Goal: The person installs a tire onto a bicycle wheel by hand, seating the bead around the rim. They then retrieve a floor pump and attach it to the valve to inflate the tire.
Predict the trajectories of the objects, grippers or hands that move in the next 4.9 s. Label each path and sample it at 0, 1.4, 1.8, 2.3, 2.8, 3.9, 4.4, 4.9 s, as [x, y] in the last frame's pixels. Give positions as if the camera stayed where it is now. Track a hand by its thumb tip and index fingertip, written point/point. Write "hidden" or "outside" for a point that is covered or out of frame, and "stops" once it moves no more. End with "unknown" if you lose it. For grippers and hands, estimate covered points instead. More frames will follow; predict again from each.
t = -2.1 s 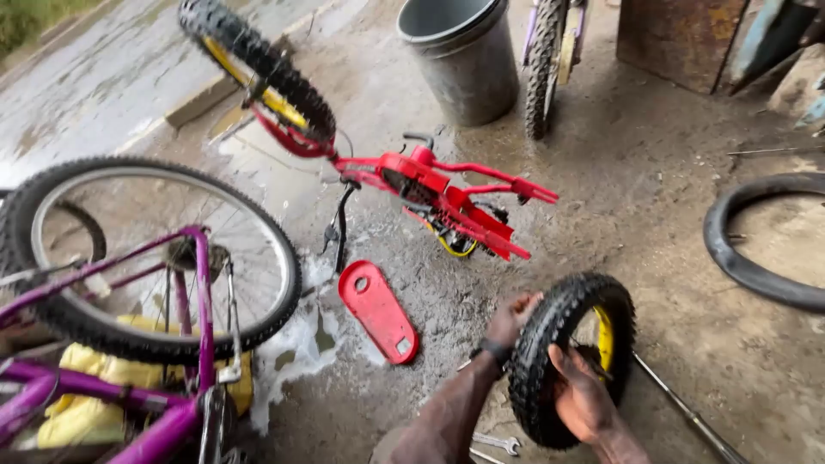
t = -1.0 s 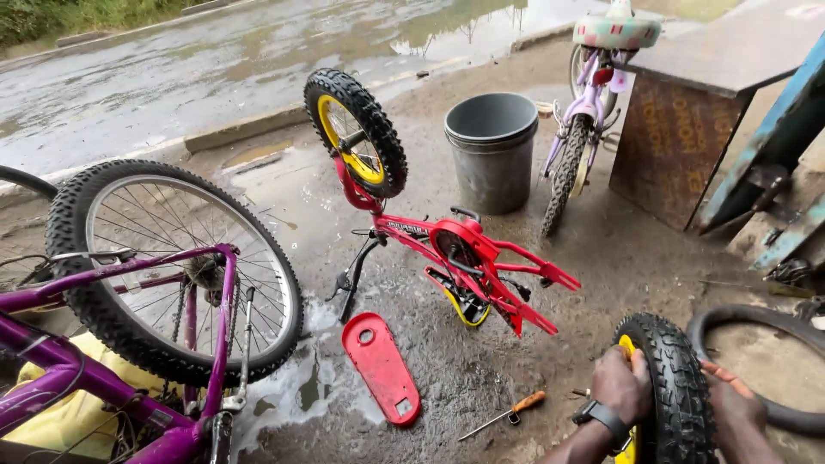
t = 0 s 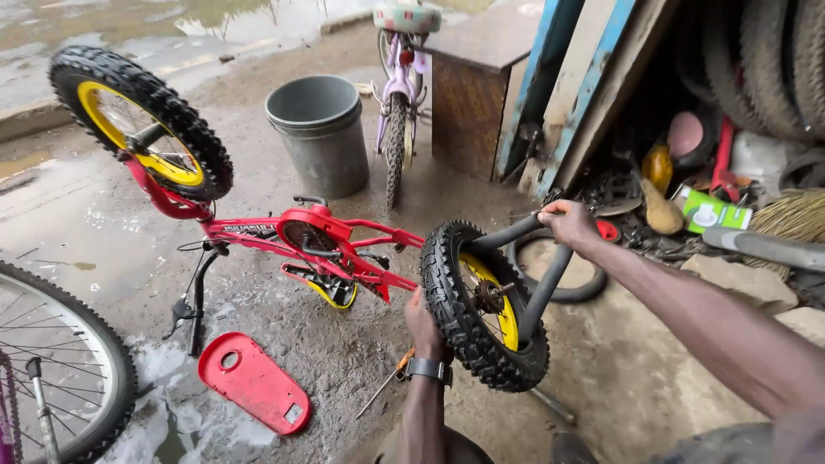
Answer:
small wheel with yellow rim and knobby black tire: [485, 304] [436, 311] [430, 320] [481, 322] [471, 319] [462, 312] [492, 324] [477, 336]
thin dark gray inner tube: [541, 264] [546, 255] [545, 387] stops
plump black inner tube: [557, 264] [557, 264] [557, 264] [557, 264] [557, 264] [560, 232] [554, 216] [522, 254]
left hand: [421, 292]/[434, 287] [386, 294]/[405, 299] [392, 310]/[394, 298] [448, 296]/[452, 313] [458, 331]/[438, 342] [463, 328]/[466, 348] [479, 338]/[451, 335] [459, 358]/[437, 347]
right hand: [542, 219]/[542, 215] [543, 240]/[542, 243] [508, 305]/[505, 309] [517, 294]/[532, 283] [491, 291]/[503, 280] [544, 239]/[541, 237] [550, 241]/[542, 231] [523, 292]/[513, 284]

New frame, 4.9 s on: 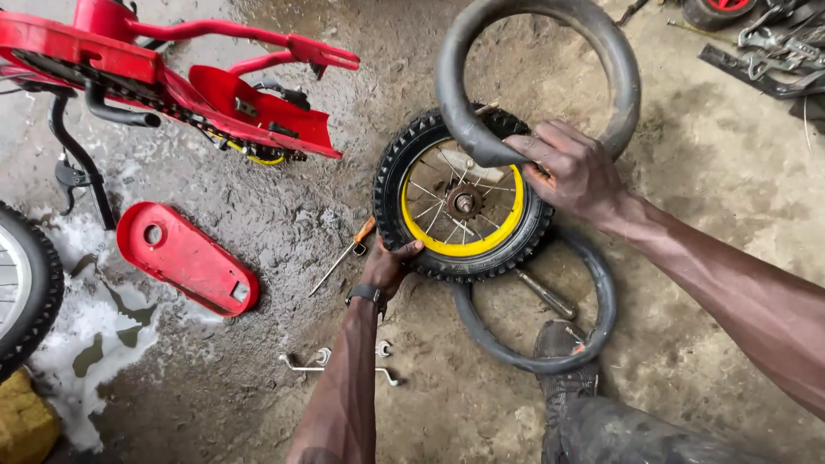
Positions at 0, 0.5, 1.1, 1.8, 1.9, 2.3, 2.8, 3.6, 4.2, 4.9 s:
plump black inner tube: [538, 80] [486, 124] [485, 161] [485, 167] [482, 173] [498, 217] [540, 197] [487, 233] [440, 187] [413, 184]
left hand: [426, 244]/[402, 221] [415, 244]/[388, 230] [428, 243]/[380, 223] [419, 231]/[355, 192] [424, 189]/[347, 133] [447, 223]/[460, 174] [378, 305]/[327, 177] [230, 364]/[278, 300] [256, 293]/[276, 269] [218, 269]/[304, 197]
right hand: [528, 158]/[510, 146] [495, 215]/[464, 214] [470, 270]/[454, 243] [503, 100]/[515, 71] [501, 100]/[514, 88] [488, 203]/[450, 171] [572, 134]/[627, 91] [496, 224]/[525, 195] [599, 114]/[576, 107] [588, 87]/[635, 75]

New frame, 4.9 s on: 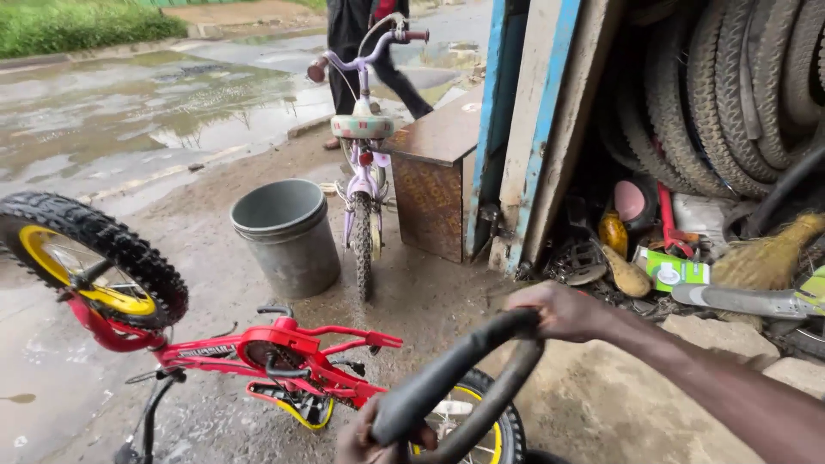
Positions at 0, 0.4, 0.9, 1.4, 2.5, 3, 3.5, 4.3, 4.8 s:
plump black inner tube: [458, 391] [467, 408] [517, 389] [513, 391] [491, 410] [477, 427] [479, 413] [512, 431] [480, 423]
left hand: [383, 426]/[415, 392] [454, 409]/[445, 388] [456, 417]/[449, 403] [448, 412]/[443, 401] [468, 421]/[482, 402] [405, 405]/[404, 398] [392, 434]/[362, 380] [480, 460]/[467, 421] [405, 424]/[419, 413]
right hand: [516, 330]/[525, 326] [478, 461]/[428, 397] [523, 307]/[521, 311] [531, 310]/[521, 309] [481, 357]/[486, 382] [497, 368]/[504, 374] [502, 374]/[510, 377] [467, 403]/[492, 400] [509, 360]/[509, 354]

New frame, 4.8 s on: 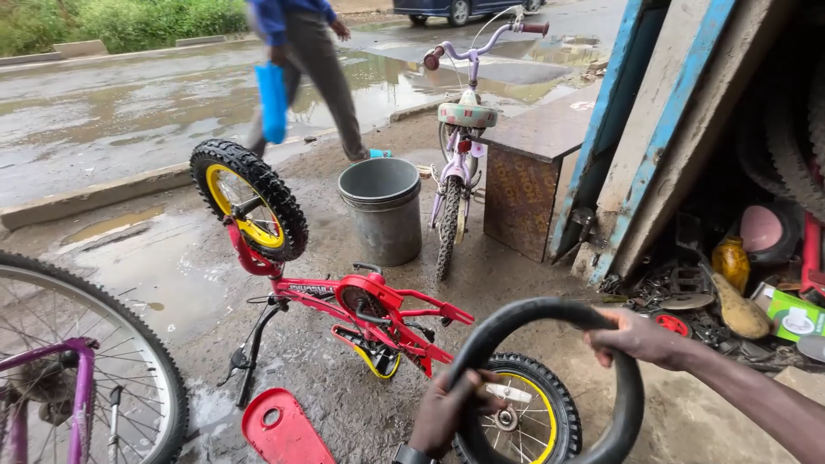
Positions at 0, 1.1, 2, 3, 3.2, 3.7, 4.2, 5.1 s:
plump black inner tube: [547, 393] [520, 417] [521, 389] [535, 389] [532, 386] [525, 391] [526, 396] [517, 405]
left hand: [479, 374]/[491, 370] [456, 397]/[451, 406] [462, 388]/[453, 379] outside/[491, 457] outside/[498, 455] outside/[511, 451] outside/[515, 460] outside
right hand: [586, 346]/[587, 342] [537, 372]/[549, 377] [538, 426]/[534, 419] [548, 452]/[546, 442] [547, 449]/[548, 442] [536, 461]/[535, 452] outside outside/[551, 451]

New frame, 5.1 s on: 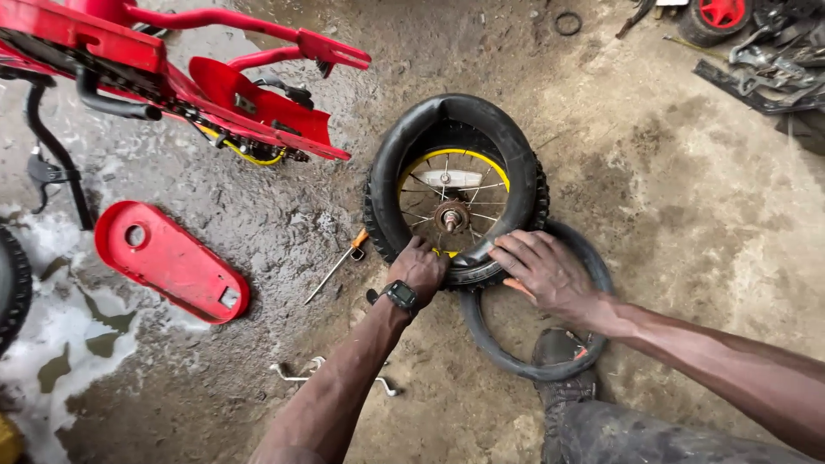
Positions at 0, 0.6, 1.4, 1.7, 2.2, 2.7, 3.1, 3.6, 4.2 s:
small wheel with yellow rim and knobby black tire: [455, 200] [462, 200] [453, 195] [465, 199] [471, 195] [473, 196] [476, 194] [474, 185] [471, 185]
plump black inner tube: [454, 183] [452, 187] [441, 188] [455, 193] [461, 188] [465, 189] [469, 187] [467, 172] [467, 173]
left hand: [435, 275]/[437, 271] [438, 268]/[439, 268] [467, 274]/[462, 248] [455, 242]/[458, 232] [487, 251]/[484, 245] [483, 219]/[487, 184] [476, 208]/[490, 175] [500, 192]/[484, 165] [476, 183]/[485, 159]
right hand: [505, 282]/[492, 249] [509, 277]/[493, 256] [490, 284]/[480, 258] [503, 282]/[493, 258] [493, 273]/[498, 261] [497, 278]/[490, 263] [503, 271]/[494, 262] [508, 258]/[495, 247] [510, 254]/[507, 252]

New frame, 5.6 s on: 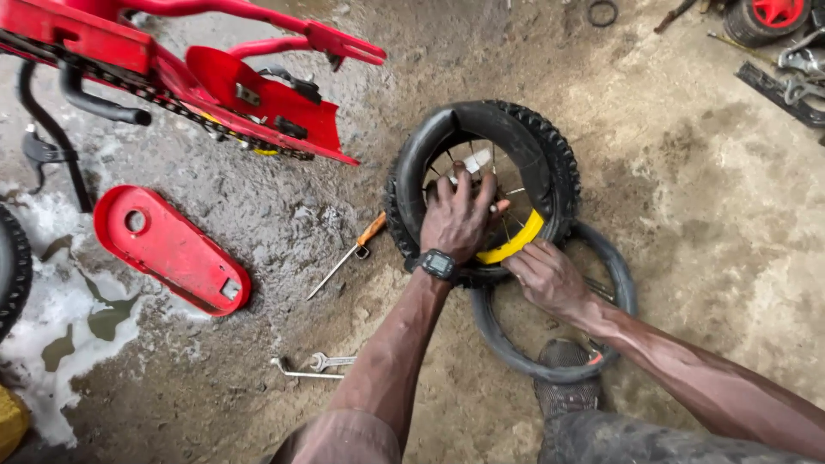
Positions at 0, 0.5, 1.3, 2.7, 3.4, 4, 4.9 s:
left hand: [507, 207]/[489, 174] [491, 205]/[492, 177] [485, 210]/[492, 176] [485, 222]/[478, 186] [483, 223]/[477, 191] [488, 221]/[483, 193] [492, 225]/[484, 192]
right hand: [515, 264]/[511, 270] [514, 271]/[507, 269] [514, 269]/[505, 265] [511, 268]/[509, 268] [513, 285]/[515, 261] [510, 293]/[517, 259] [510, 259]/[529, 250]

